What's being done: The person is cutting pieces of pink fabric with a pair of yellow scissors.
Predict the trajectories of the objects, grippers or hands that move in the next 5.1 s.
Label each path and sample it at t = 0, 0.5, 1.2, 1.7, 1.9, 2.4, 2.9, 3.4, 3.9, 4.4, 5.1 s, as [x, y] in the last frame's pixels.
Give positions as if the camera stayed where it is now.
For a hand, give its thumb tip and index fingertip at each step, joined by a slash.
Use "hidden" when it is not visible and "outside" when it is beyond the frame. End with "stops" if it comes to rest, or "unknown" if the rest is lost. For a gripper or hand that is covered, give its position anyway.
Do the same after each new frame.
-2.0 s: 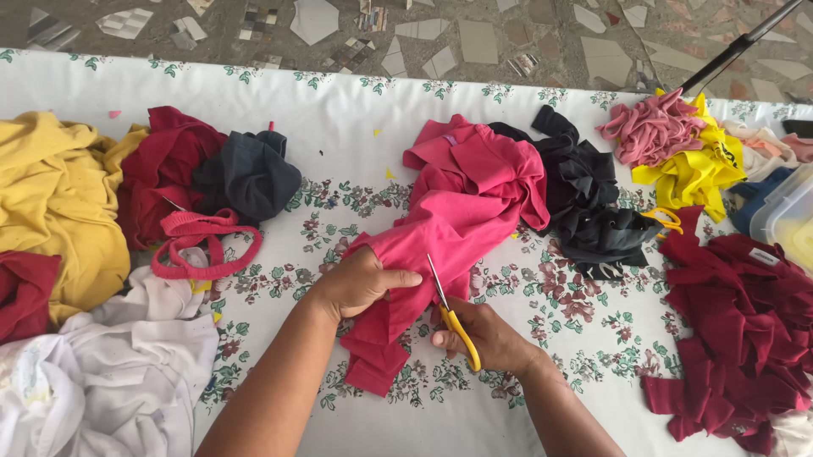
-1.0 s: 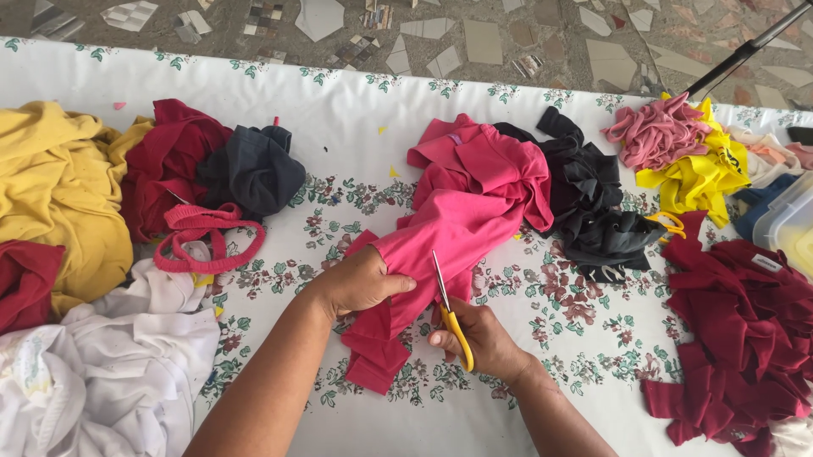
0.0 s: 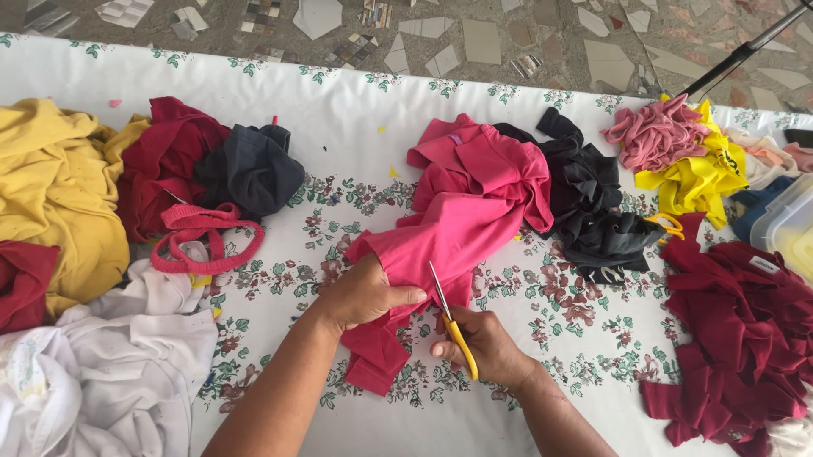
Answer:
yellow-handled scissors: [452, 324] [451, 324] [452, 325] [451, 328] [453, 329] [451, 326] [451, 329] [453, 334] [449, 329] [449, 329] [452, 348]
left hand: [417, 296]/[422, 274] [418, 308]/[419, 294] [419, 315]/[414, 302] [426, 294]/[430, 251] [422, 292]/[426, 258] [424, 303]/[426, 261] [421, 295]/[423, 254] [421, 302]/[429, 267] [420, 304]/[428, 270] [409, 275]/[406, 264] [412, 297]/[413, 262]
right hand: [433, 353]/[441, 341] [432, 354]/[440, 342] [432, 353]/[447, 349] [431, 356]/[441, 349] [433, 358]/[448, 356] [431, 354]/[447, 352] [432, 362]/[443, 353] [436, 368]/[441, 352] [432, 360]/[445, 355] [430, 360]/[446, 357] [433, 382]/[444, 373]

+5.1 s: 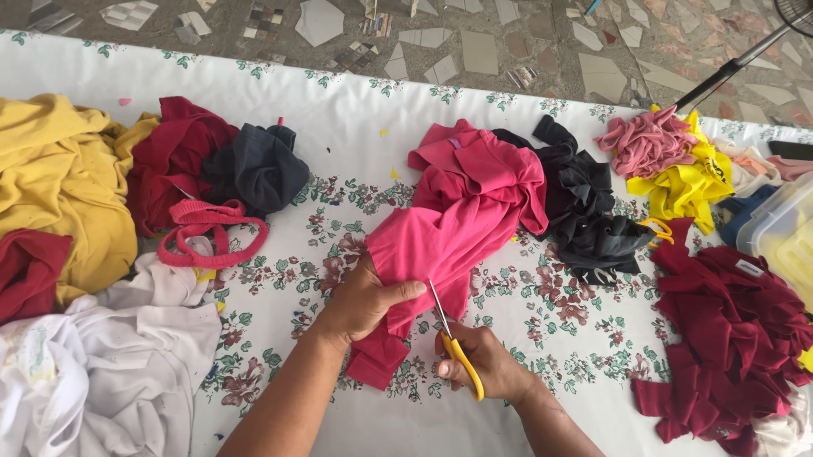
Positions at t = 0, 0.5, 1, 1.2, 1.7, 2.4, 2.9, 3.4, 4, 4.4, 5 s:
yellow-handled scissors: [452, 340] [451, 327] [449, 325] [444, 323] [437, 319] [421, 313] [420, 312] [421, 308] [429, 304] [424, 316] [469, 325]
pink fabric strip: [379, 349] [382, 353] [384, 354] [383, 347] [377, 344] [375, 336] [376, 337] [380, 337] [371, 315] [369, 300] [397, 352]
left hand: [415, 290]/[417, 257] [426, 305]/[431, 268] [424, 311]/[432, 278] [419, 291]/[418, 277] [412, 300]/[419, 263] [396, 282]/[397, 263] [395, 290]/[401, 254] [397, 301]/[405, 270] [383, 273]/[389, 232] [347, 264]/[348, 252] [412, 313]/[429, 326]
right hand: [433, 372]/[444, 365] [432, 353]/[445, 354] [428, 353]/[441, 346] [426, 352]/[437, 345] [413, 346]/[429, 343] [401, 339]/[414, 338] [402, 338]/[419, 339] [400, 331]/[407, 324] [402, 324]/[411, 321] [399, 336]/[410, 329] [438, 330]/[456, 296]

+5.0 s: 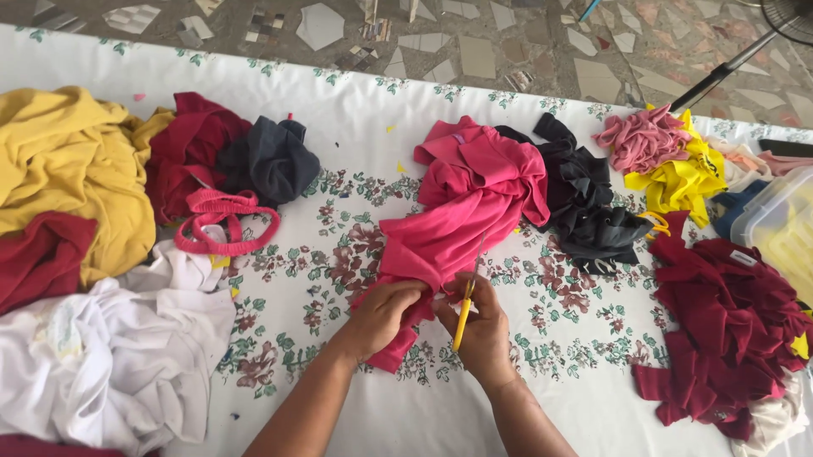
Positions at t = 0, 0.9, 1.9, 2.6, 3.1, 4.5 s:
yellow-handled scissors: [466, 305] [503, 338] [514, 330] [609, 307] [578, 299] [525, 312]
pink fabric strip: [399, 330] [402, 314] [396, 304] [454, 320] [436, 317] [379, 307]
left hand: [413, 293]/[429, 305] [471, 343]/[482, 327] [476, 331]/[472, 316] [455, 342]/[466, 329] [460, 350]/[460, 270] [477, 340]/[474, 324]
right hand: [437, 310]/[453, 278] [474, 345]/[484, 310] [480, 345]/[490, 313] [562, 318]/[566, 298] [531, 310]/[536, 284] [484, 323]/[490, 296]

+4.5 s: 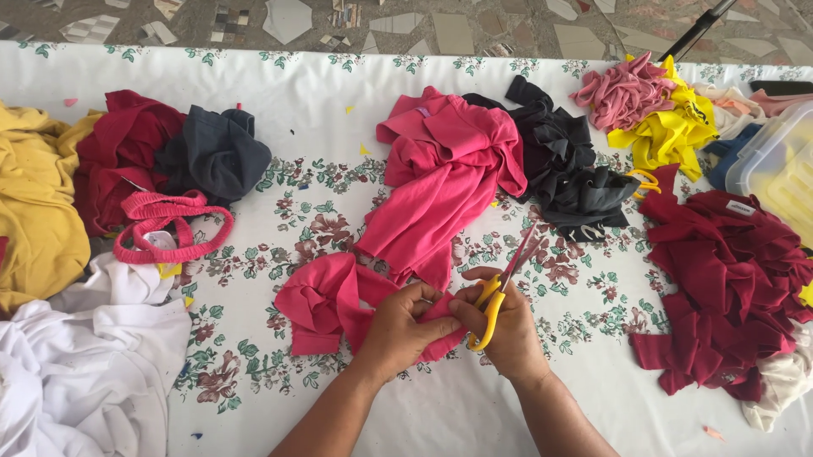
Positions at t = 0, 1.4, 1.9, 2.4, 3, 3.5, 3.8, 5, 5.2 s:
yellow-handled scissors: [499, 292] [436, 334] [435, 333] [434, 332] [437, 337] [434, 349] [435, 341] stops
pink fabric strip: [343, 300] [318, 301] [312, 301] [306, 301] stops
left hand: [452, 326]/[448, 309] [414, 290]/[405, 264] [412, 290]/[403, 255] [403, 290]/[388, 246] [411, 295]/[397, 248] [402, 291]/[395, 250] [410, 291]/[391, 253] [403, 287]/[379, 245] [413, 298]/[391, 252]
right hand: [456, 307]/[461, 277] [402, 362]/[415, 330] [402, 365]/[428, 346] [404, 361]/[426, 348] [405, 366]/[429, 349] [399, 378]/[425, 354] [400, 371]/[427, 347] [403, 363]/[425, 350] [403, 364]/[429, 348]

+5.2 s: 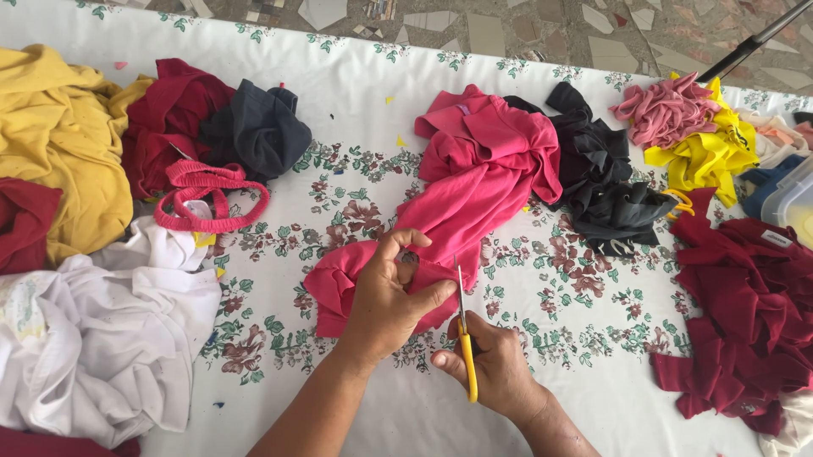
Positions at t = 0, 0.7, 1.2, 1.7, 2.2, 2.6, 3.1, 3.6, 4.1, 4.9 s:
pink fabric strip: [342, 283] [338, 284] [380, 325] [388, 324] [349, 286] stops
left hand: [447, 293]/[428, 246] [438, 296]/[426, 242] [425, 286]/[408, 222] [422, 287]/[409, 225] [450, 284]/[457, 281] [445, 281]/[448, 288] [450, 288]/[440, 304] [447, 284]/[435, 304] [443, 284]/[447, 278] [454, 281]/[459, 281]
right hand: [429, 358]/[454, 346] [431, 365]/[453, 351] [437, 369]/[457, 356] [447, 375]/[467, 364] [442, 350]/[460, 349] [437, 356]/[452, 348] [434, 358]/[450, 344] [436, 356]/[462, 348] [450, 371]/[447, 355] [434, 357]/[449, 344]

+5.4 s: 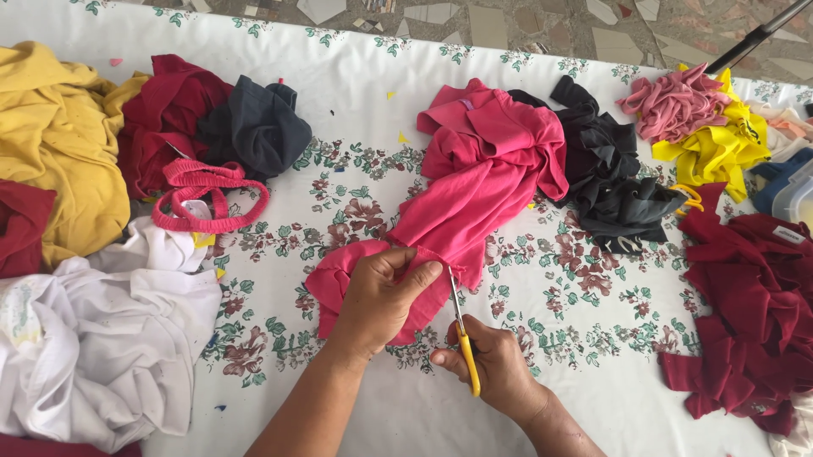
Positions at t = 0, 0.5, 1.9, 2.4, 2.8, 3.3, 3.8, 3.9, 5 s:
yellow-handled scissors: [462, 333] [467, 334] [475, 340] [480, 337] [487, 326] [475, 328] [473, 339] [473, 338] [476, 346]
left hand: [434, 269]/[432, 282] [437, 276]/[438, 285] [438, 294]/[442, 293] [439, 301]/[441, 292] [435, 281]/[441, 279] [436, 286]/[435, 279] [435, 300]/[437, 287] [435, 300]/[437, 287] [430, 305]/[432, 264]
right hand: [432, 360]/[454, 349] [436, 362]/[461, 352] [451, 380]/[468, 360] [456, 371]/[482, 362] [462, 358]/[477, 352] [450, 359]/[463, 356] [448, 376]/[461, 356] [447, 374]/[464, 358] [453, 387]/[470, 363]

